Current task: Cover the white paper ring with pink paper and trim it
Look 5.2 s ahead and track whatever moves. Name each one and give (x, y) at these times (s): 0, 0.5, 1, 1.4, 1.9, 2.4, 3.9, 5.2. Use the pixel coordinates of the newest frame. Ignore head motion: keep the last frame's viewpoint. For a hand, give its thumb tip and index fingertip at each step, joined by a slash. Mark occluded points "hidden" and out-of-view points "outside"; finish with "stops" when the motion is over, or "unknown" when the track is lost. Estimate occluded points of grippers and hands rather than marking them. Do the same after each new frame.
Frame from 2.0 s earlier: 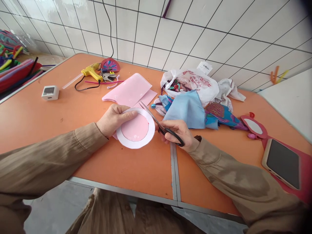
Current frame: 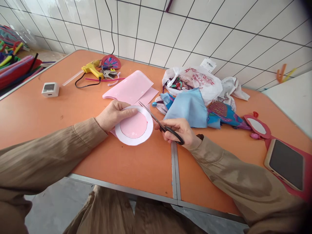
white paper ring with pink backing: (134, 125) (133, 125) (132, 126) (131, 126) (129, 127) (127, 129) (140, 128) (145, 126)
black-handled scissors: (160, 124) (160, 124) (160, 125) (159, 125) (158, 126) (159, 126) (157, 145) (160, 144)
left hand: (140, 110)/(137, 119) (140, 110)/(136, 119) (141, 111)/(137, 118) (141, 113)/(134, 120) (141, 115)/(134, 120) (140, 119)/(130, 123) (147, 111)/(140, 121) (144, 116)/(148, 119)
right hand: (162, 133)/(154, 131) (161, 133)/(154, 131) (161, 134)/(154, 131) (160, 135)/(154, 132) (159, 136)/(155, 133) (160, 134)/(156, 131) (154, 134)/(155, 134) (156, 117)/(160, 125)

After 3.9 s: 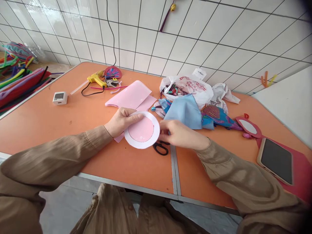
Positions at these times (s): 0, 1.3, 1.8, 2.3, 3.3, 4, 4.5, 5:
white paper ring with pink backing: (142, 129) (146, 129) (146, 128) (145, 130) (139, 122) (139, 124) (140, 128) (143, 131)
black-handled scissors: (158, 145) (160, 145) (160, 145) (160, 145) (158, 144) (160, 117) (167, 123) (165, 131)
left hand: (148, 115)/(142, 124) (146, 119)/(149, 122) (147, 118)/(147, 126) (144, 115)/(146, 123) (140, 108)/(138, 118) (138, 109)/(135, 121) (143, 114)/(134, 126) (149, 118)/(141, 129)
right hand: (155, 135)/(156, 136) (156, 120)/(159, 127) (157, 121)/(158, 127) (155, 122)/(158, 130) (162, 146)/(156, 142) (164, 123)/(158, 111) (171, 134)/(159, 126) (170, 139)/(159, 135)

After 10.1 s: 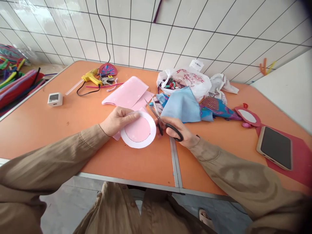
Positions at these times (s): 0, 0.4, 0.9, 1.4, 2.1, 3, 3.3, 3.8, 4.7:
white paper ring with pink backing: (138, 129) (138, 131) (136, 131) (137, 133) (136, 133) (135, 133) (134, 133) (133, 134) (140, 131)
black-handled scissors: (160, 122) (158, 126) (160, 128) (159, 130) (157, 130) (157, 129) (156, 129) (156, 130) (160, 134)
left hand: (144, 115)/(138, 124) (145, 117)/(138, 127) (145, 119)/(135, 127) (147, 121)/(134, 129) (146, 121)/(131, 128) (146, 120)/(133, 128) (144, 121)/(133, 128) (142, 122)/(132, 128) (145, 114)/(137, 125)
right hand: (167, 131)/(154, 127) (164, 133)/(153, 132) (166, 136)/(155, 134) (164, 140)/(154, 135) (162, 138)/(153, 135) (159, 138)/(153, 135) (159, 139)/(153, 136) (157, 140)/(153, 137) (156, 133)/(154, 125)

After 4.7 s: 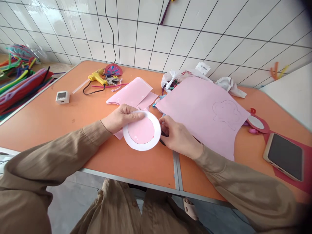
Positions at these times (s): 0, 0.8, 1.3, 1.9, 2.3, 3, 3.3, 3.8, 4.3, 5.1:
white paper ring with pink backing: (142, 131) (166, 108) (158, 125) (160, 128) (159, 125) (162, 121) (156, 125) (155, 128) (156, 125) (135, 96)
black-handled scissors: (162, 135) (141, 133) (143, 134) (143, 134) (143, 134) (143, 134) (143, 134) (143, 134) (143, 134) (138, 127)
folded pink paper with cutout: (133, 94) (133, 94) (133, 94) (133, 94) (133, 94) (133, 94) (134, 97) (139, 89) (141, 88) (137, 81)
left hand: (148, 114)/(140, 125) (166, 89)/(162, 102) (169, 111)/(161, 119) (171, 118)/(165, 120) (165, 106)/(156, 117) (167, 111)/(156, 119) (134, 92)/(128, 91) (131, 79)/(133, 73) (144, 77)/(143, 88) (133, 98)/(131, 96)
right hand: (158, 134)/(156, 126) (146, 140)/(144, 135) (183, 111)/(173, 125) (170, 118)/(174, 127) (170, 118)/(174, 127) (174, 116)/(174, 123) (169, 119)/(170, 126) (167, 120)/(168, 127) (169, 118)/(169, 125) (139, 136)/(141, 136)

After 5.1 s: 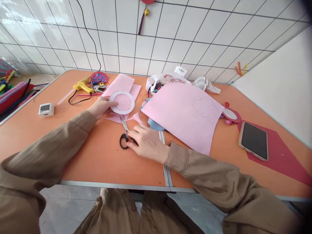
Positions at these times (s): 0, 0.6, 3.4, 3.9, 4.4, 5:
white paper ring with pink backing: (122, 103) (125, 109) (128, 117) hidden hidden hidden
black-handled scissors: (126, 133) (130, 147) (132, 139) (131, 140) (128, 142) hidden
large pink sheet with drawn outline: (186, 113) (186, 113) (149, 82) (150, 107) (142, 99) (127, 114)
left hand: (121, 105)/(118, 103) (123, 111)/(119, 110) (110, 81)/(109, 76) (105, 97)/(104, 95) (98, 96)/(98, 93) (94, 95)/(94, 96)
right hand: (129, 141)/(132, 140) (144, 146)/(136, 146) (138, 144)/(135, 138) unknown

